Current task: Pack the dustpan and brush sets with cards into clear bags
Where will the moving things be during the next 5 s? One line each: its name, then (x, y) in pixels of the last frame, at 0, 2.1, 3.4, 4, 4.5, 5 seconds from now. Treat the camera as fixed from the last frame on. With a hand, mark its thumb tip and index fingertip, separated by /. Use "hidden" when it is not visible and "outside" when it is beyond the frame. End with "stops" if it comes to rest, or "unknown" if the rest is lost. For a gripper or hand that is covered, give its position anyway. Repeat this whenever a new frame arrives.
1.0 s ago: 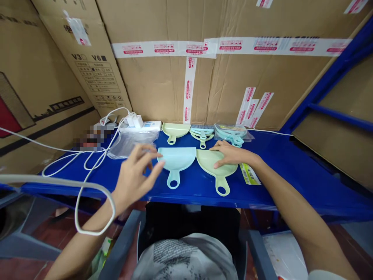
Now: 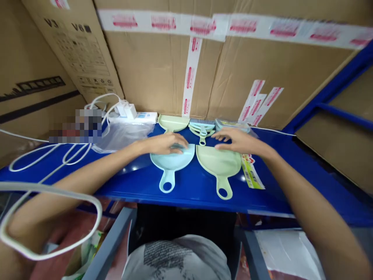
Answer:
light blue brush: (202, 129) (179, 135) (174, 155) stops
left hand: (182, 149)/(187, 149) (168, 122)/(168, 126) (177, 147)/(184, 148) (176, 146)/(183, 149) stops
right hand: (213, 145)/(209, 136) (178, 158)/(170, 160) (171, 179)/(164, 169) (171, 179)/(164, 170) (171, 178)/(165, 170) (174, 175)/(170, 166)

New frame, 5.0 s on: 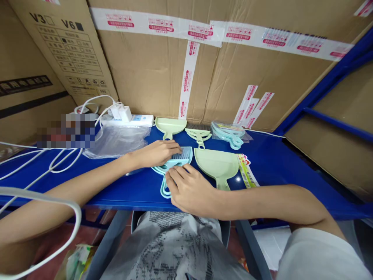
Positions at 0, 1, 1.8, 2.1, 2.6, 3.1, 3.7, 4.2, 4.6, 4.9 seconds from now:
green brush with gray bristles: (199, 134) (199, 134) (196, 132) (200, 121) (218, 125) (223, 141) (215, 138) (223, 147) (216, 170) (217, 173)
right hand: (174, 184)/(169, 174) (173, 185)/(171, 177) (202, 141)/(195, 140) (208, 118)/(203, 120) (230, 96)/(225, 97) (226, 114)/(227, 116) (218, 113)/(216, 118) (234, 137)/(230, 135) (229, 209)/(225, 209) (228, 214)/(223, 219)

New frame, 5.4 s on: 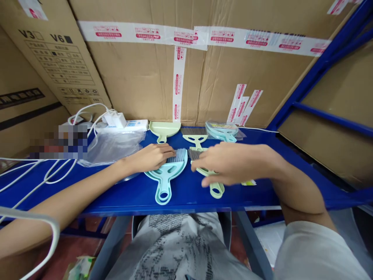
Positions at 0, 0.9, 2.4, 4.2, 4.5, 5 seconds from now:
yellow-green printed card: (248, 182) (248, 182) (248, 182) (245, 151) (245, 155) (246, 163)
left hand: (167, 157)/(177, 158) (169, 157)/(176, 158) (164, 155)/(187, 155) (166, 149)/(178, 146) stops
right hand: (204, 183)/(200, 174) (196, 143)/(188, 138) (234, 157)/(237, 151) (248, 142)/(250, 143) (247, 144)/(247, 145) (241, 161)/(239, 153)

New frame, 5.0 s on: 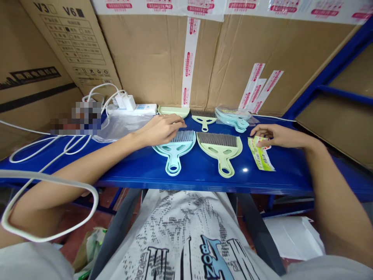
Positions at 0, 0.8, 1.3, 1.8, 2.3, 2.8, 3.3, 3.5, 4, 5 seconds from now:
yellow-green printed card: (259, 145) (192, 138) (170, 137) (176, 137) (177, 137) (178, 138) (179, 139) (179, 139) (179, 139) (175, 137)
yellow-green printed card: hidden (198, 141) (208, 140) (217, 139) stops
left hand: (176, 129)/(185, 128) (186, 128)/(192, 120) (172, 135)/(175, 134) (174, 140)/(180, 139) (175, 140)/(183, 141) (176, 146)/(176, 145) (174, 179)/(170, 180) (174, 178)/(170, 181) (174, 133)/(172, 136) (175, 139)/(178, 134)
right hand: (253, 145)/(250, 138) (204, 131)/(200, 123) unknown

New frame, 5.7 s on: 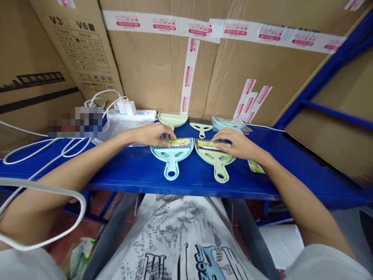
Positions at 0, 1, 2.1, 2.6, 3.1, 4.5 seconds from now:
light blue dustpan: (173, 152) (173, 152) (172, 151) (170, 151) (188, 132) (185, 149)
light blue brush: (173, 152) (173, 152) (171, 151) (170, 154) (186, 136) (179, 152)
yellow-green printed card: (174, 143) (172, 143) (172, 143) (170, 141) (188, 123) (193, 142)
left hand: (172, 146)/(176, 142) (170, 128)/(172, 130) (169, 127)/(171, 128) (168, 123)/(169, 124) (167, 104)/(179, 126) (182, 135)/(188, 127)
right hand: (214, 145)/(211, 144) (186, 164)/(172, 137) (166, 188)/(172, 177) (176, 183)/(178, 185) (183, 165)/(184, 168) (199, 149)/(187, 132)

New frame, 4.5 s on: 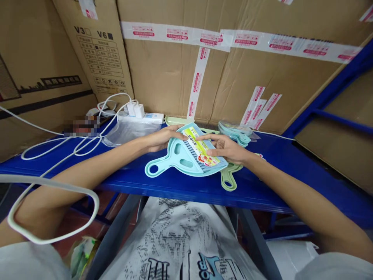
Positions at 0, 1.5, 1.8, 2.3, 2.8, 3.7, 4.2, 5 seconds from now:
light blue dustpan: (192, 154) (218, 119) (222, 116) (218, 136) (208, 152) (204, 129) (206, 128) (201, 133)
light blue brush: (186, 156) (214, 116) (217, 112) (212, 137) (202, 154) (199, 126) (200, 126) (196, 131)
yellow-green printed card: (200, 147) (228, 121) (232, 118) (228, 135) (217, 149) (215, 131) (216, 131) (212, 136)
clear plastic bag: (131, 131) (132, 134) (142, 128) (170, 164) (176, 185) (189, 123) (191, 123) (193, 131)
left hand: (190, 140)/(195, 132) (128, 125)/(133, 123) (151, 110)/(156, 104) (180, 149)/(182, 145) (192, 166)/(197, 161) (160, 93)/(160, 94) (173, 114)/(171, 110) (173, 120)/(173, 120)
right hand: (207, 155)/(194, 137) (226, 137)/(234, 103) (229, 136)/(237, 99) (237, 155)/(223, 116) (227, 165)/(206, 130) (214, 152)/(222, 111) (215, 151)/(224, 109) (212, 151)/(215, 118)

